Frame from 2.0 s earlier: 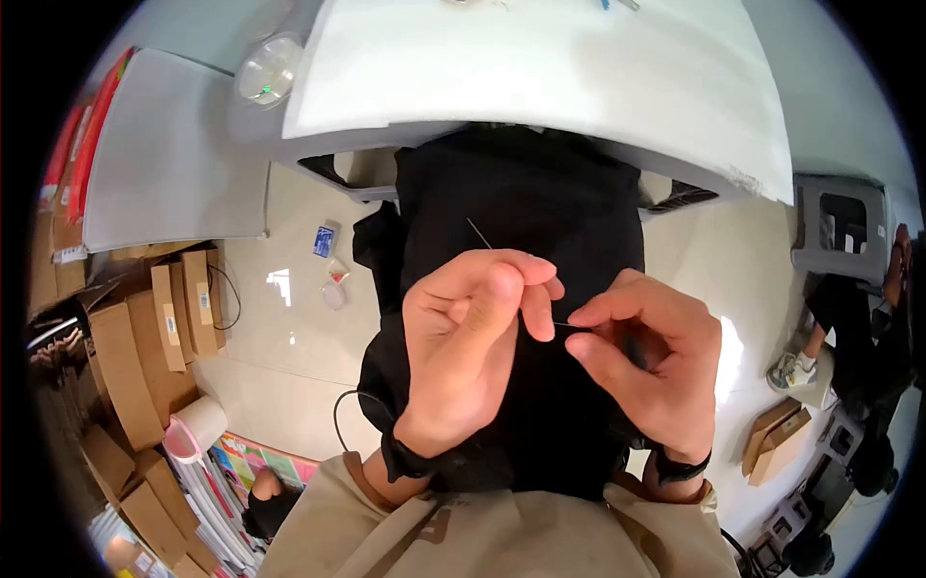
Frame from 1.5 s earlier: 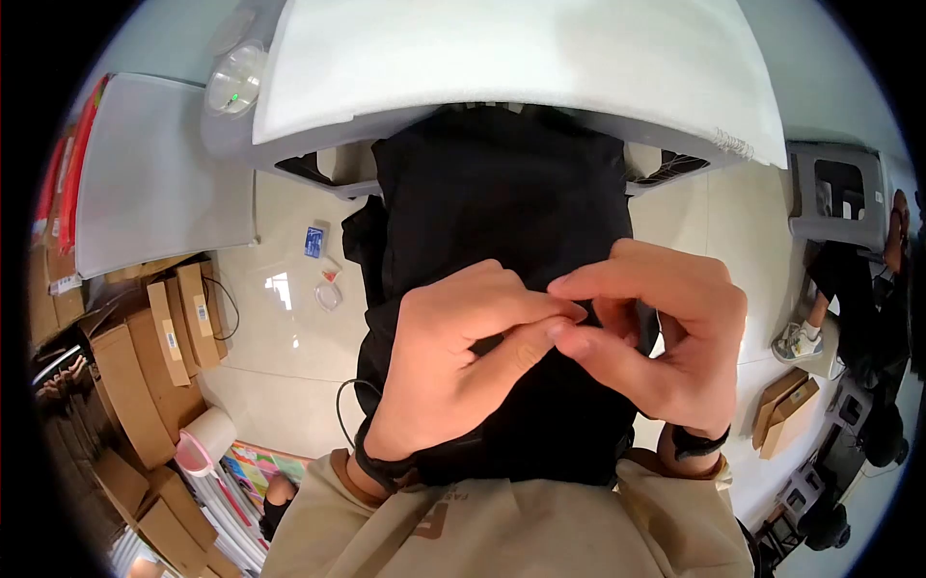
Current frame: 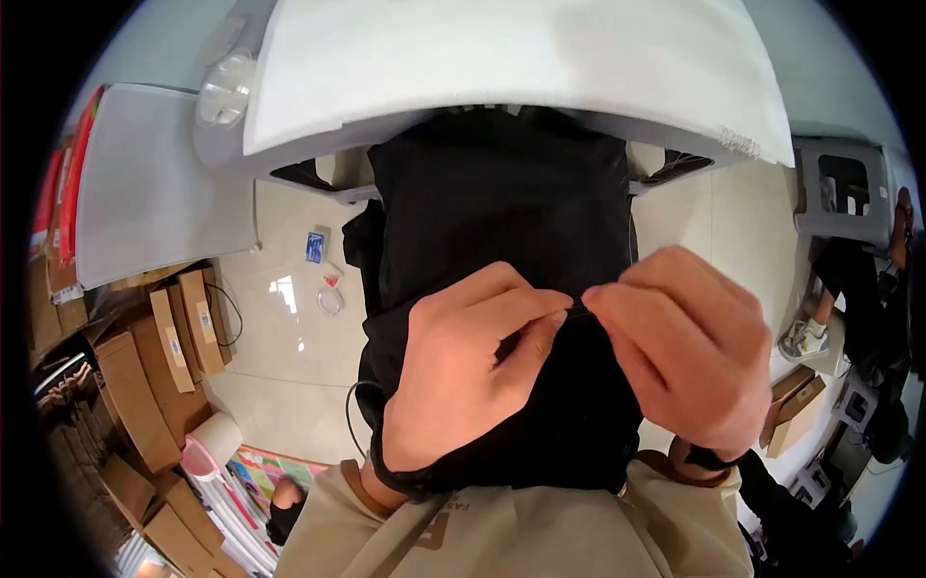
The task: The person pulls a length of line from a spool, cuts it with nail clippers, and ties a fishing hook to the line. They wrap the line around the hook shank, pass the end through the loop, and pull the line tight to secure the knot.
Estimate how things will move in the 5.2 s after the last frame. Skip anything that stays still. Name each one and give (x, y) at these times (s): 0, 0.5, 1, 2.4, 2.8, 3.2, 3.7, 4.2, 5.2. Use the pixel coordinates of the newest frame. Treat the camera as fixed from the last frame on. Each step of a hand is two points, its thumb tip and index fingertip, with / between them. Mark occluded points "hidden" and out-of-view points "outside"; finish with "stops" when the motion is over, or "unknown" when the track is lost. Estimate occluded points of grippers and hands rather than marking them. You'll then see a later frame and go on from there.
clear fishing line: (577, 301) (551, 282) (541, 274) (511, 288) (523, 298) (569, 293) (501, 267) (489, 274) (466, 252)
left hand: (543, 315)/(557, 301) (549, 336)/(561, 332) (534, 317)/(555, 310) (545, 343)/(563, 326) (540, 357)/(547, 340) (543, 341)/(545, 328) (565, 330)/(574, 310) (537, 321)/(548, 292) (512, 311)/(535, 297)
right hand: (620, 314)/(612, 302) (596, 234)/(579, 207) (586, 326)/(591, 312) (584, 359)/(588, 354) (574, 377)/(583, 369) (552, 380)/(565, 366) (575, 358)/(576, 354) (586, 365)/(609, 337) (612, 371)/(622, 370)

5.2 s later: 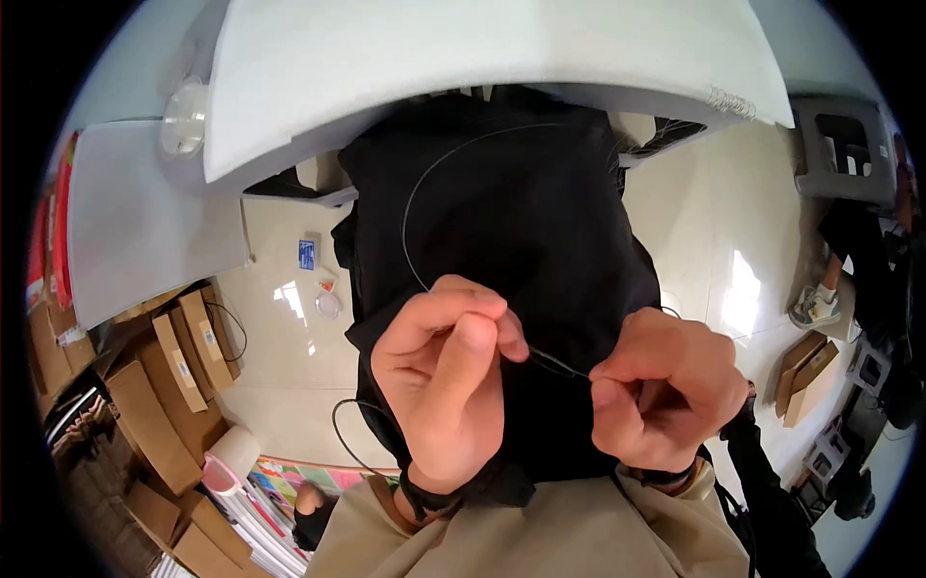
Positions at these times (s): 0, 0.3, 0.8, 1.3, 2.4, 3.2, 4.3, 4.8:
clear fishing line: (411, 263) (456, 248) (418, 271) (359, 269) (443, 235) hidden (302, 283) (201, 302)
left hand: (466, 326)/(494, 307) (500, 324)/(529, 310) (448, 347)/(482, 336) (393, 337)/(429, 312) (472, 288)/(519, 281) (439, 426)/(481, 444) outside outside
right hand: (595, 380)/(605, 380) (587, 368)/(600, 366) (582, 372)/(593, 370) (579, 392)/(585, 390) (539, 413)/(544, 405) (579, 542)/(591, 524) outside outside

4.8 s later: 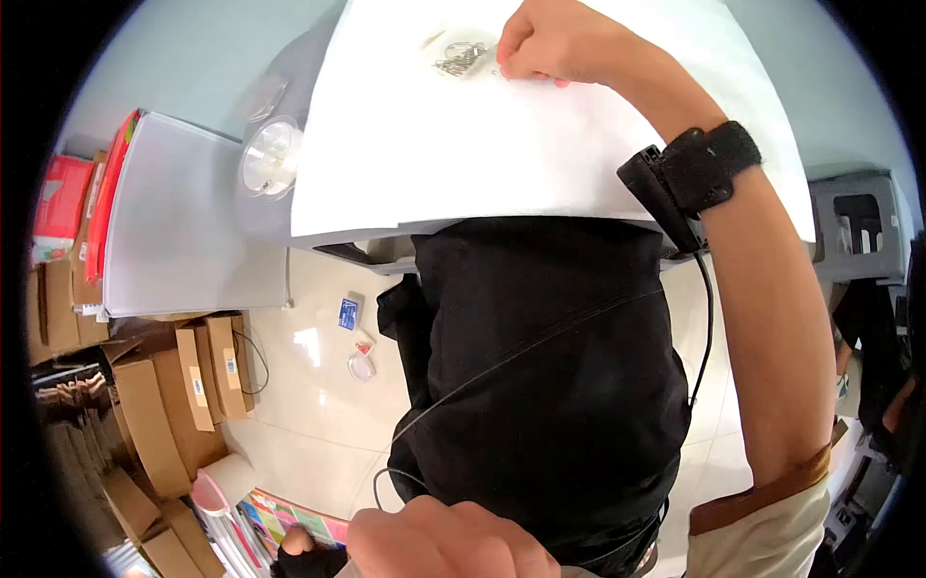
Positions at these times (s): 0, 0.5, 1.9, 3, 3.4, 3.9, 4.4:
clear fishing line: (420, 416) (375, 442) (492, 509) (510, 510) (494, 475) (480, 415) (451, 541)
small metal fishing hook: (496, 71) hidden hidden hidden outside outside outside
left hand: outside outside outside outside (661, 538)/(665, 537) (611, 481)/(636, 476) outside
right hand: (521, 55)/(522, 54) (509, 81)/(506, 73) outside outside outside outside/(680, 550) outside

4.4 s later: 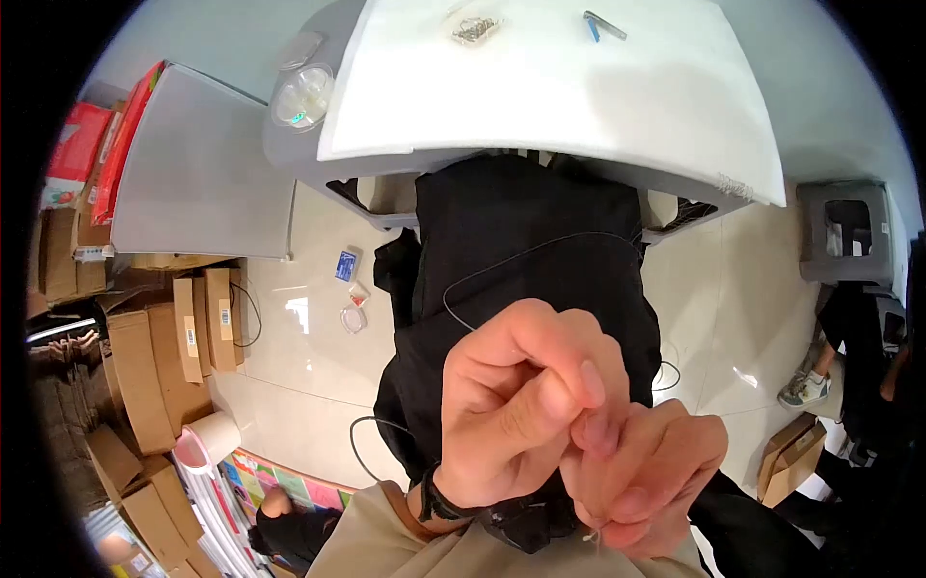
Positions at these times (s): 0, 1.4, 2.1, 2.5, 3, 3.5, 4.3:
clear fishing line: (449, 306) (487, 224) (447, 259) (506, 265) (528, 296) (557, 307) (632, 312)
small metal fishing hook: (593, 538) (614, 430) (580, 479) (589, 419) (627, 460) (653, 459) hidden
left hand: (560, 385)/(562, 395) (546, 263)/(567, 276) (497, 287)/(525, 292) (440, 294)/(527, 249) (591, 467)/(581, 431) (645, 446)/(636, 418) (652, 461)/(617, 444)
right hand: (569, 530)/(626, 505) (614, 462)/(674, 367) (556, 440)/(575, 446) (578, 385)/(605, 381) (581, 433)/(631, 411) (605, 453)/(658, 421) (618, 438)/(673, 433)

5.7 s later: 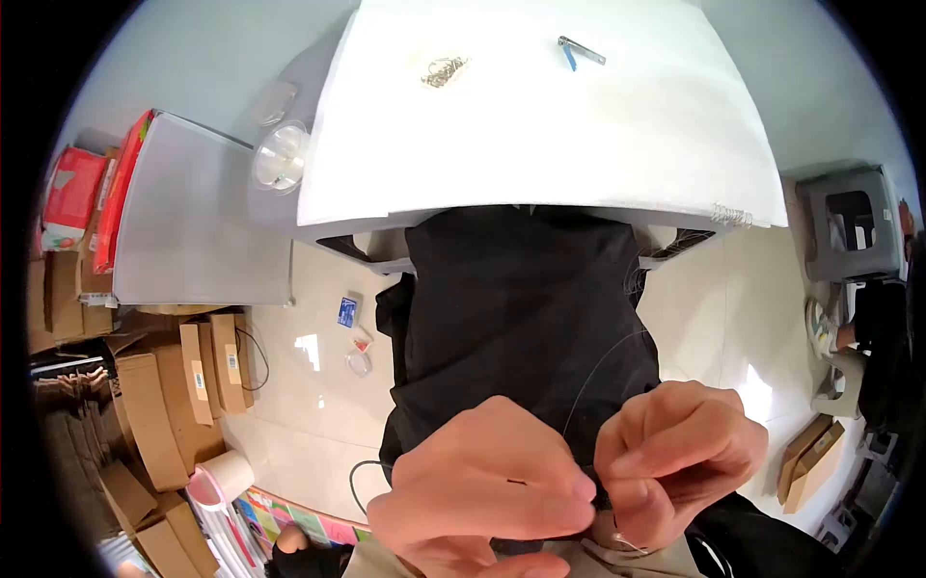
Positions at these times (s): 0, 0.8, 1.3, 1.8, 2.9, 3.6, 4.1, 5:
clear fishing line: (574, 405) (575, 398) (548, 426) (614, 369) (556, 418) (547, 411) (556, 428) (553, 437)
small metal fishing hook: (625, 542) (586, 481) (562, 558) hidden (578, 549) (587, 531) (595, 538) (583, 556)
left hand: (560, 577)/(542, 528) (568, 511)/(561, 473) (533, 548)/(540, 526) (552, 525)/(552, 494) (578, 545)/(552, 525) (584, 543)/(552, 507) (598, 553)/(560, 573) (592, 547)/(557, 576)
right hand: (612, 470)/(627, 459) (577, 436)/(596, 422) (570, 525)/(579, 505) (636, 528)/(594, 526) (567, 551)/(606, 517) (573, 523)/(622, 497) (584, 527)/(640, 488) (552, 524)/(612, 469)

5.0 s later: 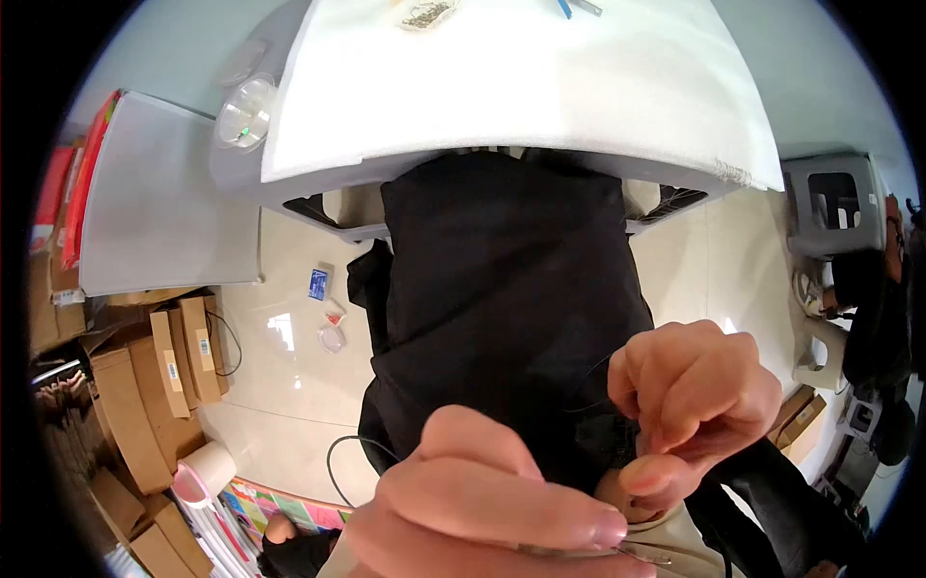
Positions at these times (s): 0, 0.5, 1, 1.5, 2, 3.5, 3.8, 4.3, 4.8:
clear fishing line: (586, 405) (632, 376) (637, 372) (626, 329) (607, 315) (617, 343) (611, 337) (593, 268) (573, 249)
left hand: (647, 538)/outside outside/(558, 553) (581, 432)/(583, 396) (582, 373)/(596, 348) (556, 351)/(556, 320) (597, 360)/(614, 332) (600, 364)/(614, 342) (580, 311)/(588, 303) (568, 304)/(575, 290)
right hand: (592, 515)/(656, 439) (620, 419)/(656, 373) (641, 405)/(679, 357) (633, 407)/(649, 368) (650, 365)/(663, 351) (640, 334)/(642, 320) (632, 333)/(632, 322) (681, 318)/(708, 276) (612, 310)/(625, 305)

